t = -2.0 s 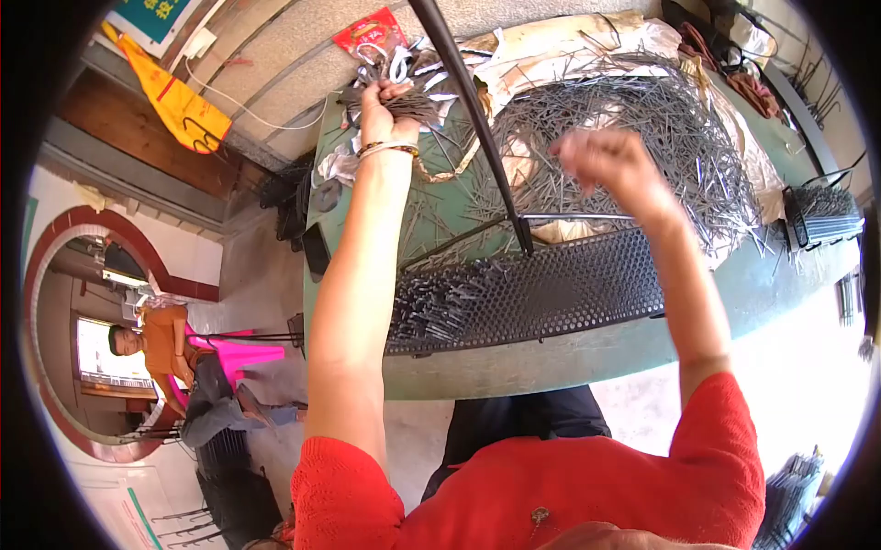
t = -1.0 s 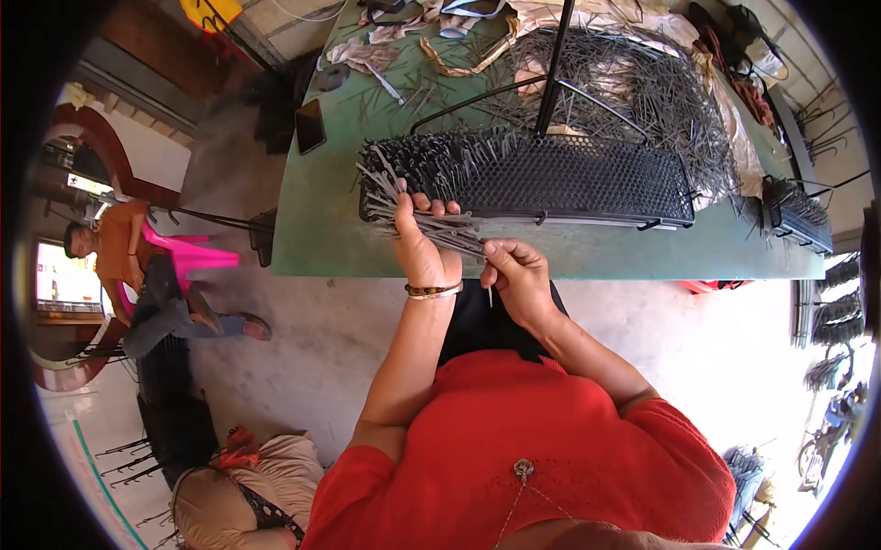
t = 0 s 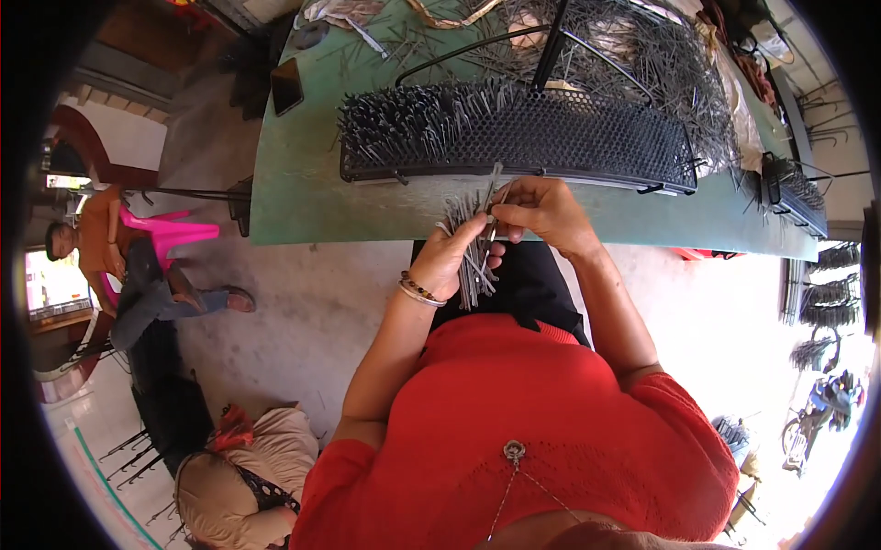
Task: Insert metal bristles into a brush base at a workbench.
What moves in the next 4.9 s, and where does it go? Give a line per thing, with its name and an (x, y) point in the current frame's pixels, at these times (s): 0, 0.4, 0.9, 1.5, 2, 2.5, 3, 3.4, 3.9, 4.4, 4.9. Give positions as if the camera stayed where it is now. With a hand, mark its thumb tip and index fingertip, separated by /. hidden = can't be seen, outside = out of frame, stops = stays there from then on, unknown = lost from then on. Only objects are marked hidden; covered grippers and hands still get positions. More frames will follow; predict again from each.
bundle of metal bristles: (471, 250) (480, 253) (467, 248) (348, 212) (311, 198) (310, 205) (389, 245) (460, 232) (448, 228) (461, 225) (463, 228)
thin metal bristle: hidden (529, 201) (503, 203) (517, 193) (508, 215) (502, 213) (522, 185) (526, 82) hidden hidden hidden
left hand: (482, 215)/(495, 218) (500, 220)/(512, 220) (483, 218)/(491, 222) (355, 184)/(364, 190) (323, 186)/(310, 188) (325, 187)/(322, 189) (389, 221)/(396, 218) (472, 216)/(474, 230) (457, 217)/(463, 229) (477, 216)/(477, 221) (477, 217)/(484, 219)
right hand: (498, 209)/(498, 206) (524, 163)/(508, 157) (502, 178)/(491, 179) (521, 166)/(508, 165) (504, 193)/(495, 195) (495, 198)/(488, 197) (528, 161)/(529, 145) (526, 95)/(532, 73) (486, 90)/(489, 70) (486, 107)/(480, 96) (474, 104)/(468, 94)

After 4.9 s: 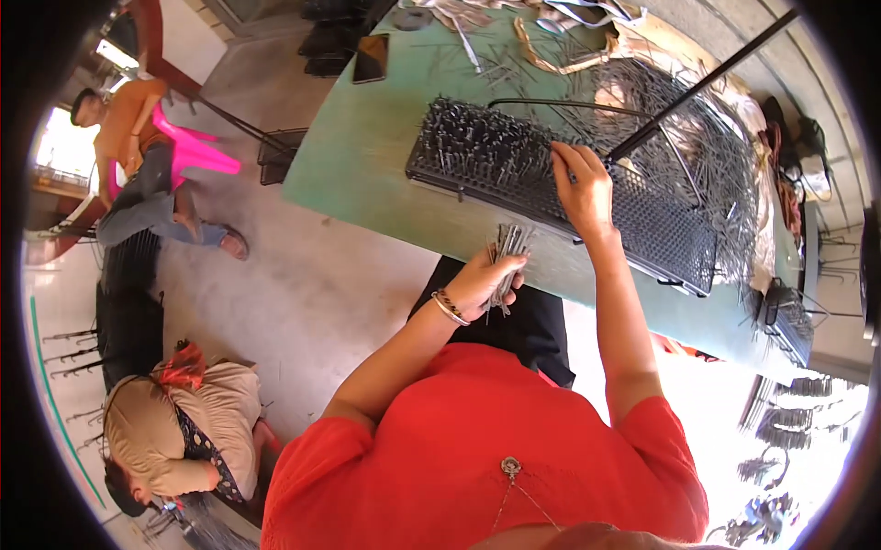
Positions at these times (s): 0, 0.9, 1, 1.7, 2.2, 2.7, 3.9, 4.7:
bundle of metal bristles: (507, 264) (510, 263) (509, 263) (517, 259) (516, 259) (516, 262) (520, 264) (521, 248)
left hand: (524, 259)/(528, 263) (525, 259)/(527, 267) (526, 260)/(527, 266) (538, 259)/(537, 257) (534, 258)/(534, 258) (535, 264)/(536, 257) (538, 262)/(538, 260) (535, 244)/(535, 238)
right hand: (560, 156)/(558, 145) (567, 161)/(566, 151) (571, 163)/(568, 149) (579, 165)/(572, 152) (582, 159)/(581, 152) (577, 167)/(566, 154) (571, 167)/(564, 156) (564, 207)/(566, 196)

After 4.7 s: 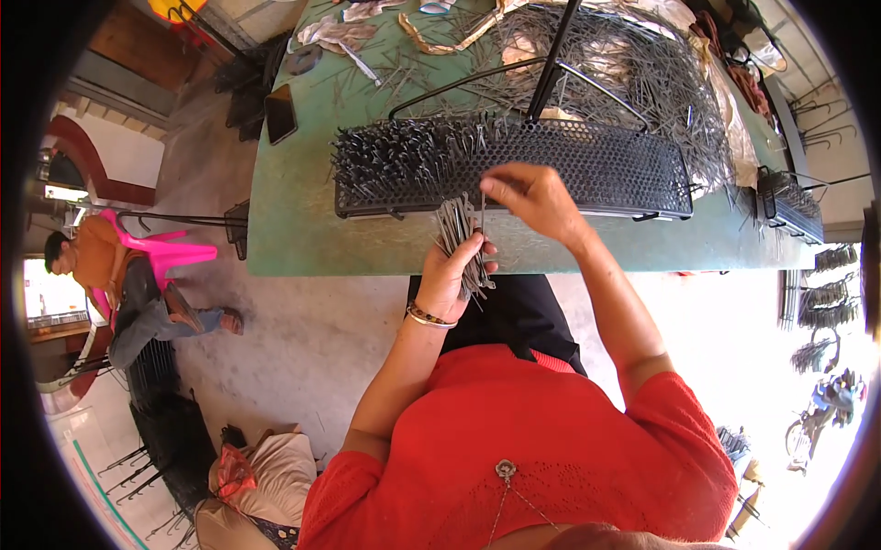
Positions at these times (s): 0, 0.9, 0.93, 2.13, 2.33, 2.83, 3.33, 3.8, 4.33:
bundle of metal bristles: (464, 245) (482, 242) stops
thin metal bristle: (483, 214) (493, 98) (493, 98) hidden hidden hidden hidden hidden hidden
thin metal bristle: hidden hidden hidden (491, 214) (504, 189) (481, 111) hidden hidden hidden
left hand: (476, 236)/(476, 229) (493, 230)/(499, 232) (492, 230)/(499, 232) (501, 238)/(504, 229) (496, 233)/(501, 227) (494, 236)/(498, 231) (491, 240)/(497, 234) (488, 236)/(501, 229) (493, 240)/(501, 228)
right hand: (491, 187)/(491, 175) (515, 116)/(515, 102) (514, 117)/(513, 103) (492, 189)/(494, 187) (503, 161)/(502, 155) (492, 110)/(491, 99) (475, 128)/(472, 117) (482, 139)/(479, 127) (484, 140)/(480, 128)

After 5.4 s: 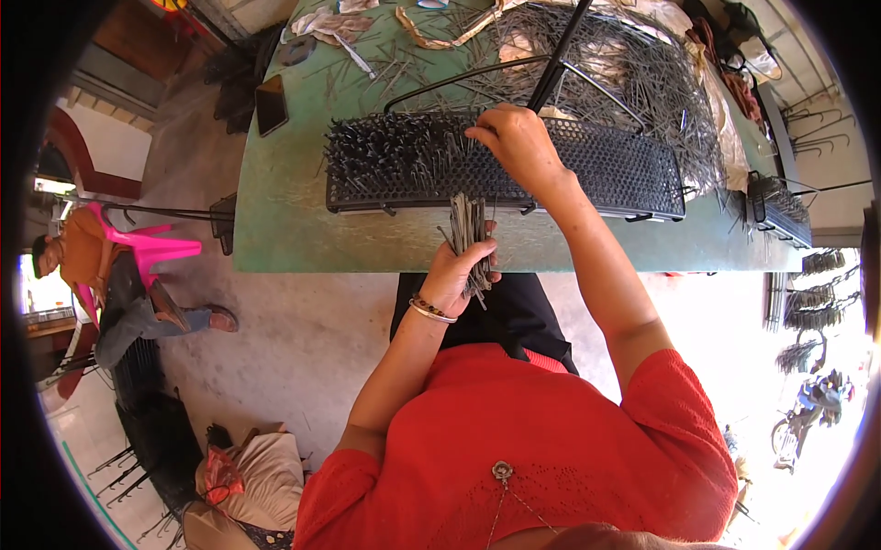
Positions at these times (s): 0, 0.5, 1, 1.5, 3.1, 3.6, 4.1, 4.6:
thin metal bristle: hidden (482, 211) (488, 97) hidden hidden hidden hidden hidden
right hand: (473, 133)/(483, 130) (492, 184)/(495, 179) (506, 115)/(506, 105) (477, 131)/(478, 120) (478, 131)/(478, 121) (480, 121)/(479, 111) (479, 116)/(478, 106) (497, 114)/(498, 107)

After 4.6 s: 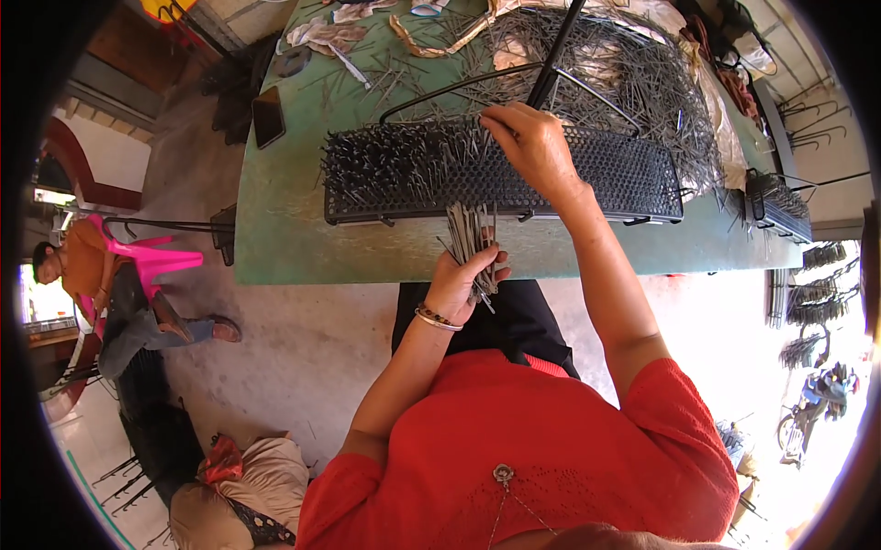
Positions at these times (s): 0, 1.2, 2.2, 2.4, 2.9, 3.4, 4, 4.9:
thin metal bristle: hidden hidden hidden hidden (490, 167) (477, 127) hidden hidden
right hand: (490, 123)/(491, 115) (487, 146)/(488, 137) (480, 134)/(487, 132) (489, 150)/(495, 144) (498, 144)/(495, 138) (486, 121)/(487, 112) (478, 140)/(481, 133) (467, 137)/(481, 135)

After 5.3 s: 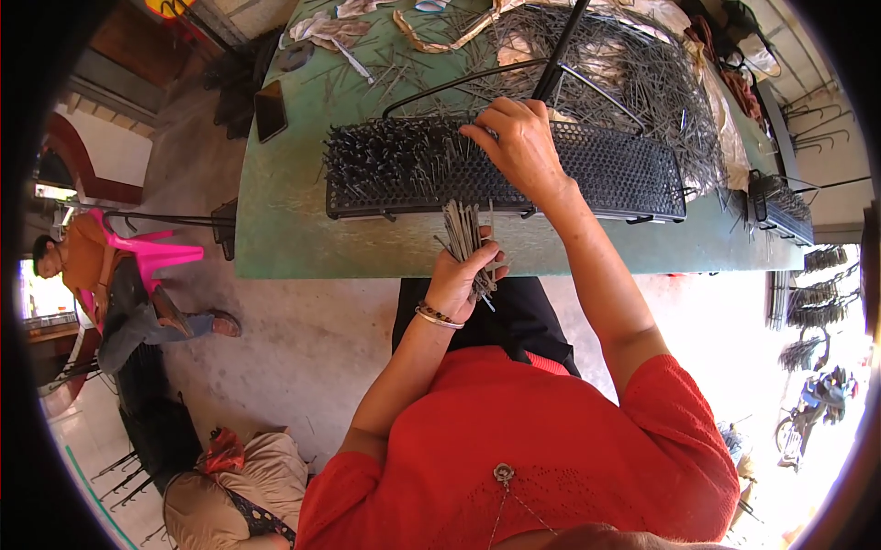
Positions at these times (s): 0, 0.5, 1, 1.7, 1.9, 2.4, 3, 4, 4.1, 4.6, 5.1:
bundle of metal bristles: (469, 249) (468, 247) (469, 248) (471, 246) (473, 244) (470, 243) (487, 242) stops
thin metal bristle: hidden hidden hidden hidden hidden (494, 209) (513, 100) hidden hidden hidden hidden
left hand: (492, 247)/(489, 235) (492, 248)/(488, 235) (492, 248)/(489, 234) (494, 247)/(491, 235) (496, 249)/(494, 235) (492, 243)/(491, 231) (500, 235)/(507, 229) (506, 242)/(510, 235) (505, 242)/(508, 236) stops
right hand: (469, 131)/(485, 130) (464, 128)/(480, 128) (465, 135)/(479, 132) (463, 141)/(476, 136) (463, 144)/(478, 140) (502, 189)/(509, 183) (530, 116)/(536, 99) (510, 122)/(514, 109) (504, 127)/(507, 115) stops

